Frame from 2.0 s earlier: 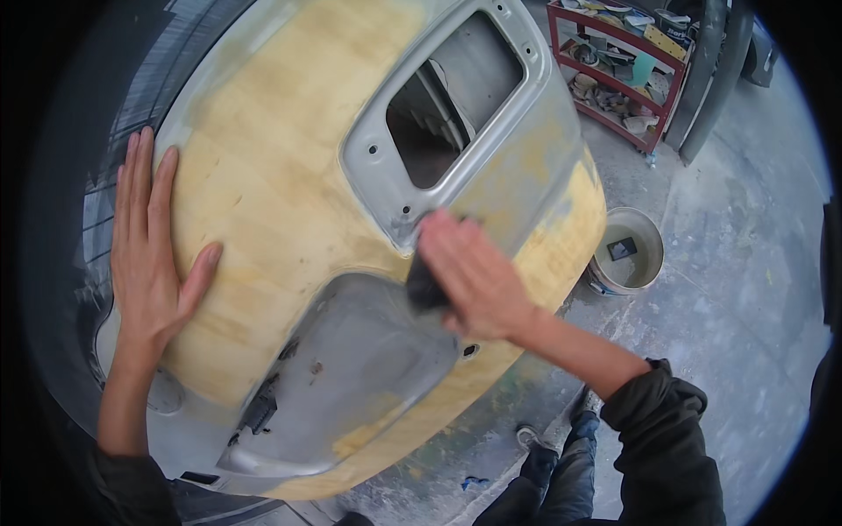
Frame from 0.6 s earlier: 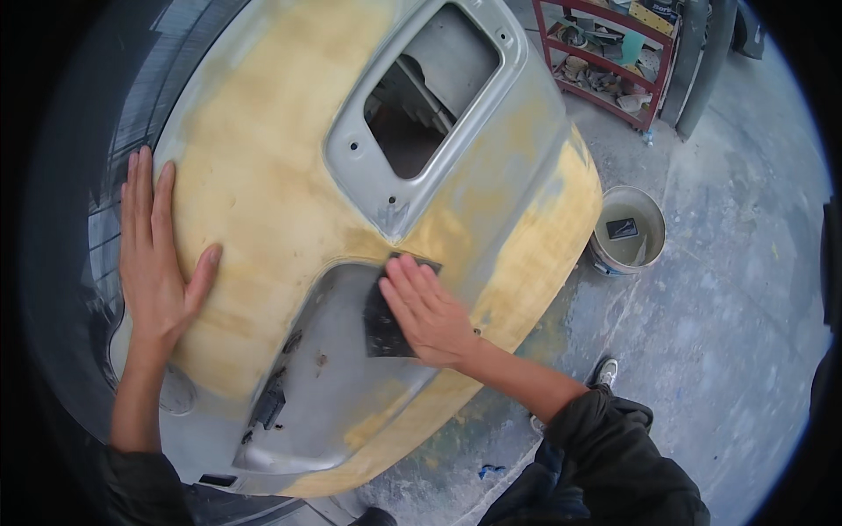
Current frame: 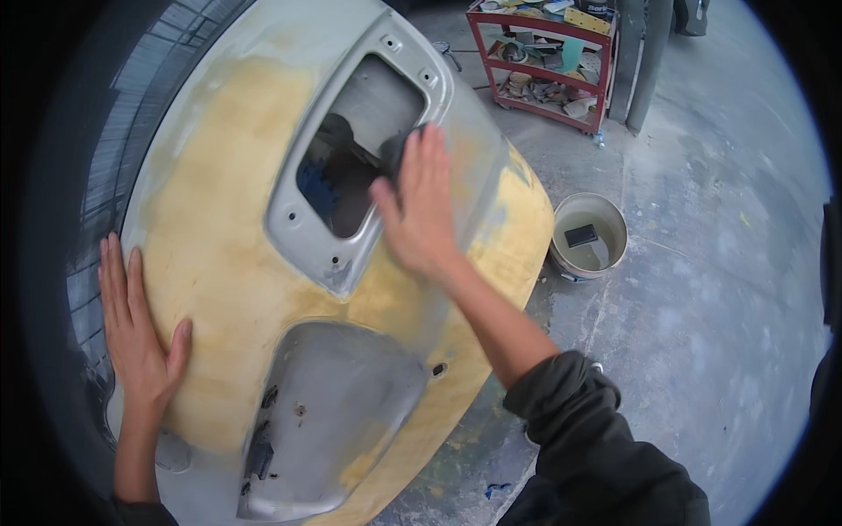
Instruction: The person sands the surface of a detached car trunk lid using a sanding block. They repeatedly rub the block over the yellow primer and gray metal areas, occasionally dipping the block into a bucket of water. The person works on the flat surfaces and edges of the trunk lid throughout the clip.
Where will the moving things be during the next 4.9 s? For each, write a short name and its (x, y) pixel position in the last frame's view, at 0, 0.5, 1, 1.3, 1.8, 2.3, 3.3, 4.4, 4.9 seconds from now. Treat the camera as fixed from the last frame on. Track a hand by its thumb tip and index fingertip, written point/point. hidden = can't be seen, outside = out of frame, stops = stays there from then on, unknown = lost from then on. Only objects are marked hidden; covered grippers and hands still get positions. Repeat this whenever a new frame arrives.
black sandpaper sheet: (403, 160) (466, 137) (411, 207) (390, 213) (463, 209) (452, 104) (400, 311) (470, 204) (484, 153)
right hand: (372, 190)/(417, 135) (431, 155)/(478, 114) (389, 246)/(416, 177) (365, 249)/(397, 183) (428, 230)/(466, 186) (421, 112)/(466, 87) (395, 329)/(411, 280) (452, 217)/(479, 181) (462, 150)/(502, 136)

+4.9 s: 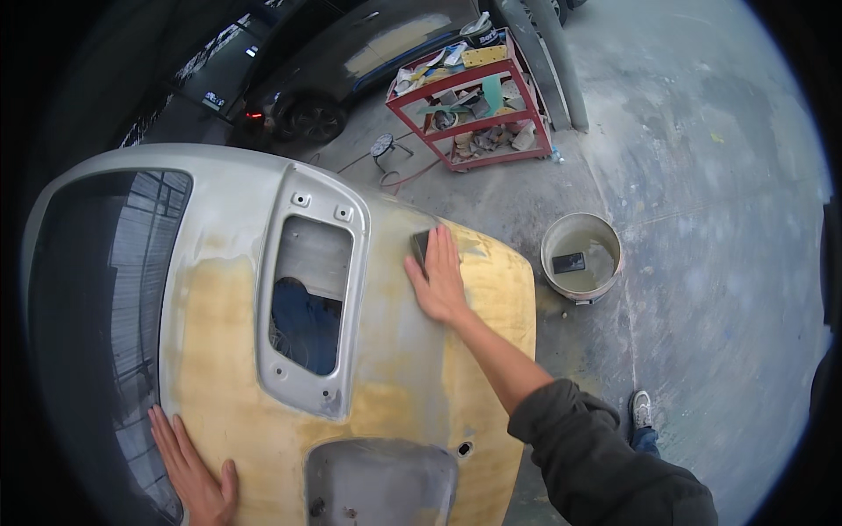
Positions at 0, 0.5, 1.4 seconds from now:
black sandpaper sheet: (426, 252) (377, 367) (473, 441)
right hand: (405, 261)/(437, 228) (359, 394)/(378, 338) (479, 448)/(463, 416)

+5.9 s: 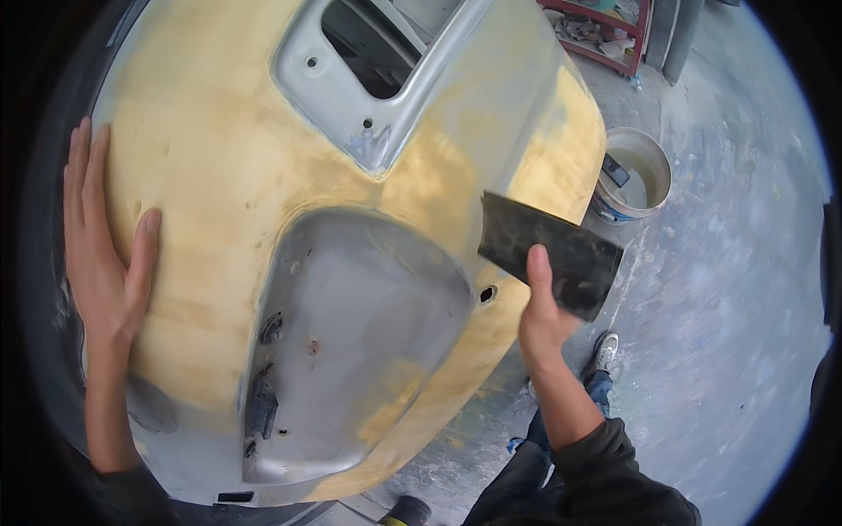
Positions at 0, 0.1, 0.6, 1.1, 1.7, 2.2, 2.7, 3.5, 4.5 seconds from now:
black sandpaper sheet: (550, 255) (450, 260) (407, 261) (358, 240) (345, 200) (296, 203) (460, 115) (526, 23) (258, 90)
left hand: (134, 204)/(105, 130) (141, 202)/(111, 125) (145, 202)/(112, 120) (152, 201)/(115, 119) (157, 206)/(114, 122) (157, 208)/(114, 122) (152, 214)/(109, 127) (158, 226)/(108, 144) (177, 232)/(119, 147)
right hand: (521, 258)/(547, 224) (466, 270)/(472, 218) (410, 263)/(394, 211) (377, 255)/(354, 200) (347, 233)/(325, 161) (320, 226)/(300, 137) (467, 152)/(439, 83) (530, 45)/outside (197, 99)/(293, 23)

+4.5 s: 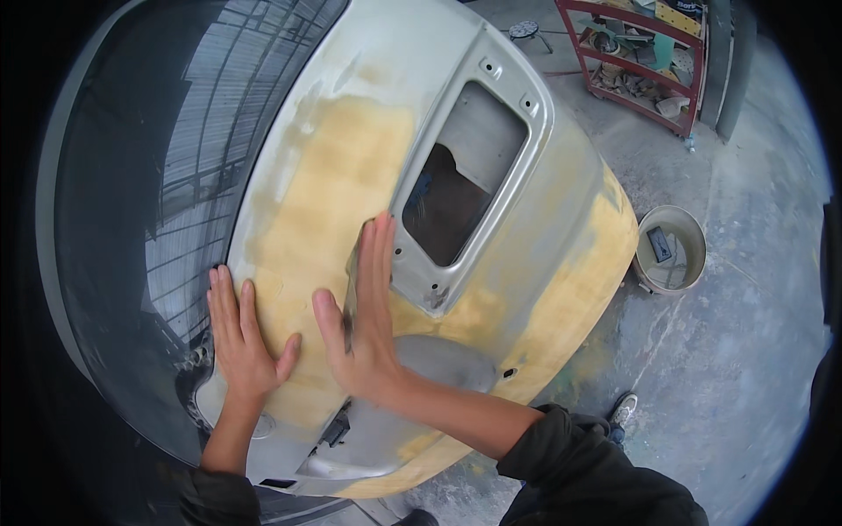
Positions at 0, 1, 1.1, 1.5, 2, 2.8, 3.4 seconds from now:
black sandpaper sheet: (358, 287) (405, 357) (446, 368) (441, 355) (500, 353) (467, 372) (483, 332)
right hand: (318, 289)/(372, 219) (412, 367)/(403, 326) (436, 374)/(434, 337) (422, 378)/(431, 325) (504, 371)/(495, 334) (471, 362)/(449, 319) (446, 303)/(464, 301)

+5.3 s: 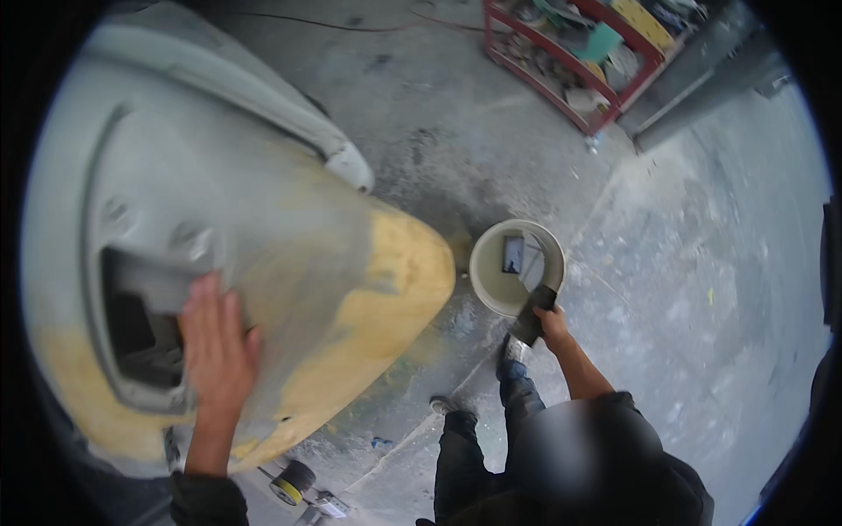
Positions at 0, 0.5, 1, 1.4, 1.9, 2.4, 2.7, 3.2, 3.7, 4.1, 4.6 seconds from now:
black sandpaper sheet: (533, 316) (513, 278) (518, 287) (454, 237) (170, 287) (484, 211) (493, 233) (331, 206) (315, 233) (324, 184) (322, 221)
right hand: (532, 308)/(532, 302) (511, 277)/(513, 278) (527, 269)/(512, 271) (466, 200)/(440, 198) (142, 282)/(151, 267) (494, 178)/(485, 189) (494, 202)/(490, 198) (272, 201)/(311, 181) (258, 203)/(289, 187) (258, 182)/(295, 162) (253, 197)/(300, 169)

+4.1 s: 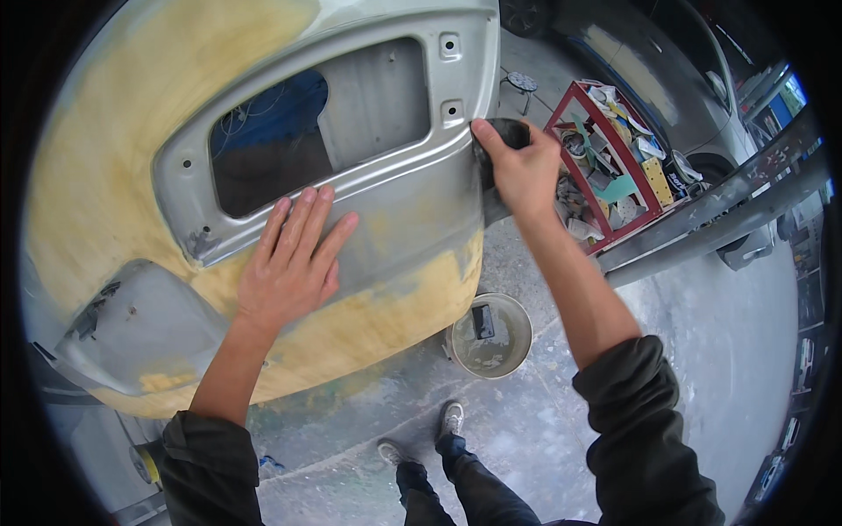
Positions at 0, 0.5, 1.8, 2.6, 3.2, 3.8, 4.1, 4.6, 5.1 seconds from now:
black sandpaper sheet: (500, 166) (473, 187) (473, 186) (501, 117) (477, 174) (430, 323) (444, 340) (386, 334) (345, 332)
left hand: (322, 257)/(348, 211) (318, 256)/(345, 211) (317, 257)/(344, 214) (317, 264)/(339, 223) (314, 261)/(338, 219) (283, 262)/(305, 229) (244, 295)/(247, 261) (269, 303)/(221, 261) (284, 354)/(260, 322)
right hand: (466, 132)/(479, 142) (452, 138)/(473, 149) (458, 135)/(484, 162) (474, 80)/(503, 103) (457, 131)/(481, 160) (448, 271)/(435, 282) (473, 299)/(453, 314) (383, 327)/(388, 315) (340, 332)/(343, 307)

